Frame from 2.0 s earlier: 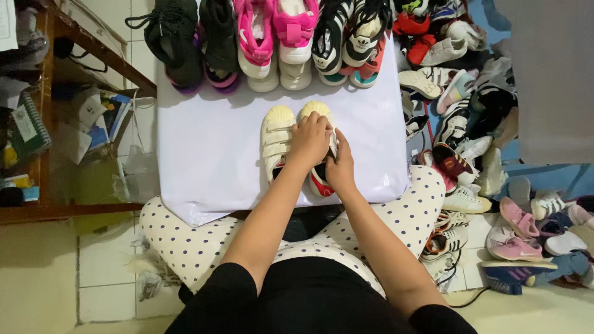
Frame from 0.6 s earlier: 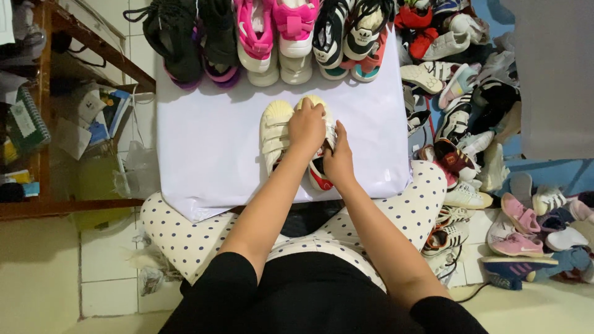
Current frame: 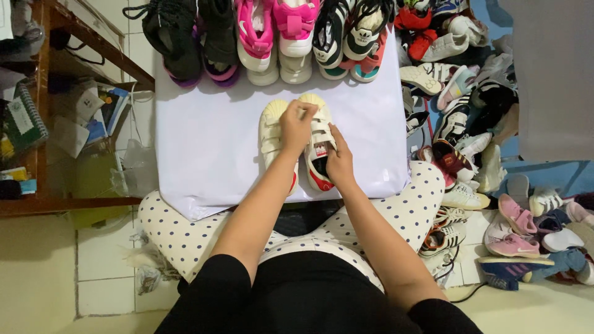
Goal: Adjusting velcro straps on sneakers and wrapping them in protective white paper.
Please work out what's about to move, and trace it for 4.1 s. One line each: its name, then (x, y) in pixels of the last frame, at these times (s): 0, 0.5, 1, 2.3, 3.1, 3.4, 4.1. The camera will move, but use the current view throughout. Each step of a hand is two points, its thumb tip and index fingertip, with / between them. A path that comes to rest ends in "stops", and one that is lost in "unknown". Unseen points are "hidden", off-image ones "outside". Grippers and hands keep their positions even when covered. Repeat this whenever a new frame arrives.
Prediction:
cream velcro sneaker with red heel: (318, 142) (332, 145) (357, 141) (349, 147) stops
cream velcro sneaker with red heel: (273, 141) (273, 141) (273, 141) (250, 149) (261, 147) (254, 150) (261, 146)
left hand: (315, 105)/(313, 111) (280, 100)/(275, 101) (278, 134)/(271, 126) (270, 134)/(269, 139) (287, 140)/(278, 131) (283, 137)/(272, 124) (270, 137)/(265, 133)
right hand: (330, 147)/(330, 125) (344, 148)/(345, 129) (364, 139)/(385, 107) (269, 145)/(267, 129) (330, 122)/(318, 120) (333, 121)/(331, 119) (281, 146)/(280, 133)

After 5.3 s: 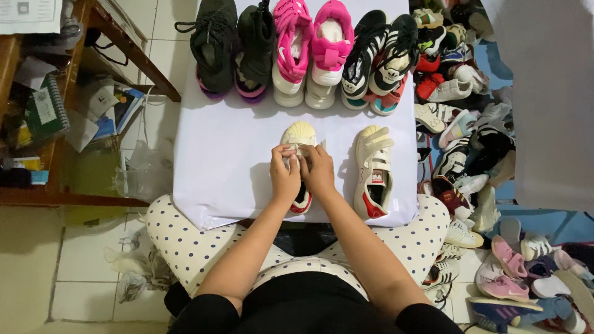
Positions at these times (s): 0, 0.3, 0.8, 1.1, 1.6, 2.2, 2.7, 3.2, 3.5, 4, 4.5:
left hand: (294, 156)/(291, 148) (292, 154)/(289, 146) (289, 153)/(289, 146) (296, 154)/(294, 142) (296, 155)/(301, 148) (301, 160)/(297, 143) (303, 160)/(302, 144) (302, 159)/(302, 142) (303, 158)/(303, 140) (300, 145)/(305, 139) (302, 150)/(305, 135)
right hand: (300, 158)/(300, 150) (297, 160)/(301, 149) (294, 156)/(305, 159) (297, 156)/(303, 156) (304, 157)/(309, 162) (329, 158)/(328, 166) (357, 151)/(355, 157) (323, 155)/(321, 137) (308, 151)/(306, 141) (309, 151)/(308, 146) (310, 151)/(307, 139)

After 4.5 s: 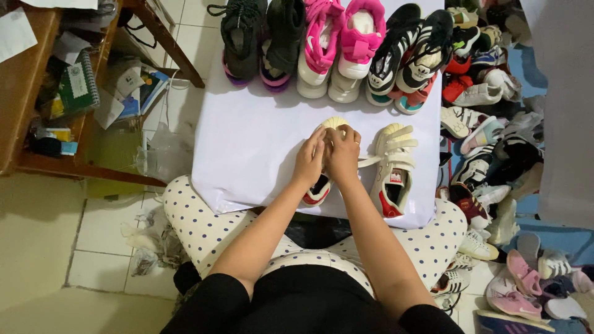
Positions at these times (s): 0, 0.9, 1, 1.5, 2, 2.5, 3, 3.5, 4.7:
left hand: (321, 141)/(324, 127) (328, 140)/(325, 132) (329, 142)/(324, 132) (330, 161)/(326, 129) (327, 155)/(327, 128) (310, 156)/(308, 137) (332, 160)/(338, 151) (328, 152)/(328, 154) (332, 149)/(333, 145)
right hand: (328, 143)/(326, 131) (357, 131)/(356, 131) (372, 129)/(370, 128) (350, 151)/(355, 136) (342, 167)/(352, 146) (339, 168)/(358, 140) (339, 165)/(351, 162) (349, 163)/(350, 172) (343, 160)/(343, 164)

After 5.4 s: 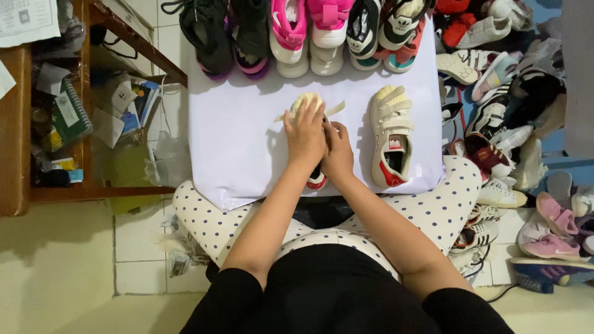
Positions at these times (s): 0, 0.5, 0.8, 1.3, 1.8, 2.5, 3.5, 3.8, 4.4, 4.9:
cream velcro sneaker with red heel: (393, 136) (393, 136) (393, 136) (393, 136) (374, 130) (356, 131) (358, 134) (360, 132) (356, 133) (356, 136)
cream velcro sneaker with red heel: (312, 139) (312, 141) (310, 141) (313, 131) (303, 127) stops
left hand: (317, 126)/(325, 106) (308, 119)/(304, 111) (281, 116)/(270, 111) (329, 121)/(323, 107) (367, 140)/(353, 108) (329, 129)/(340, 104) (341, 130)/(334, 98) (340, 129)/(331, 92) (339, 126)/(330, 93) (335, 131)/(334, 99)
right hand: (322, 139)/(322, 124) (329, 144)/(324, 118) (330, 143)/(324, 120) (418, 131)/(448, 101) (383, 135)/(396, 112) (363, 137)/(359, 127) (411, 125)/(417, 123) (417, 107)/(463, 89) (352, 124)/(348, 117) (390, 116)/(389, 112)

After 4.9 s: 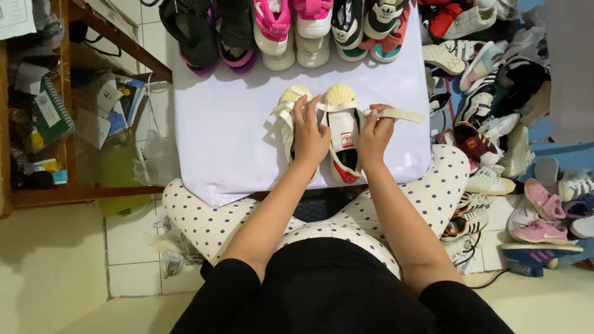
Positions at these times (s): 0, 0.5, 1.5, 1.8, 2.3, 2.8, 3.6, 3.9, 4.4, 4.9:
clear plastic bag: (158, 160) (158, 160) (158, 160) (158, 160) (158, 160) (158, 160) (158, 160) (158, 160) (149, 139) (67, 139)
left hand: (322, 128)/(320, 96) (326, 128)/(328, 113) (325, 129)/(327, 111) (332, 126)/(330, 109) (289, 141)/(295, 127) (179, 195)/(169, 188) (170, 179)/(164, 176) (167, 153)/(171, 157) (155, 156)/(162, 158) (109, 162)/(108, 157)
right hand: (377, 111)/(375, 108) (373, 114)/(414, 79) (374, 105)/(373, 101) (375, 108)/(407, 95) (393, 142)/(407, 127) (318, 139)/(308, 134) (211, 157)/(202, 140) (214, 157)/(206, 141) (214, 159)/(207, 142) (206, 160)/(202, 144)

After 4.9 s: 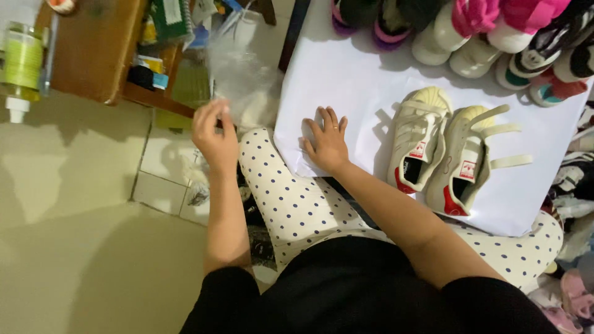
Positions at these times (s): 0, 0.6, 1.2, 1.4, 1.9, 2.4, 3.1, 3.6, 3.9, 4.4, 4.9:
clear plastic bag: (243, 79) (307, 151) (363, 184) (386, 198) (404, 217) (404, 222) (365, 206) (345, 195) (312, 168) (226, 93) (233, 131)
white paper stuffing wads: (257, 109) (249, 151) (275, 167) (300, 174) (314, 182) (302, 167) (319, 203) (341, 212) (417, 194) (468, 184) (458, 184)
left hand: (225, 107)/(227, 101) (348, 207)/(351, 202) (351, 183)/(339, 193) (381, 205)/(371, 210) (444, 260)/(425, 255) (353, 179)/(351, 170) (293, 162)/(299, 162) (276, 152)/(280, 153) (237, 150)/(242, 151) (184, 147)/(188, 144) (197, 158)/(206, 162)
right hand: (303, 141)/(305, 122) (338, 147)/(338, 145) (401, 154)/(412, 149) (395, 173)/(404, 175) (323, 210)/(318, 168) (315, 195)/(316, 156) (321, 206)/(324, 164) (347, 224)/(349, 185) (424, 213)/(451, 170) (480, 200)/(514, 174) (467, 199)/(500, 174)

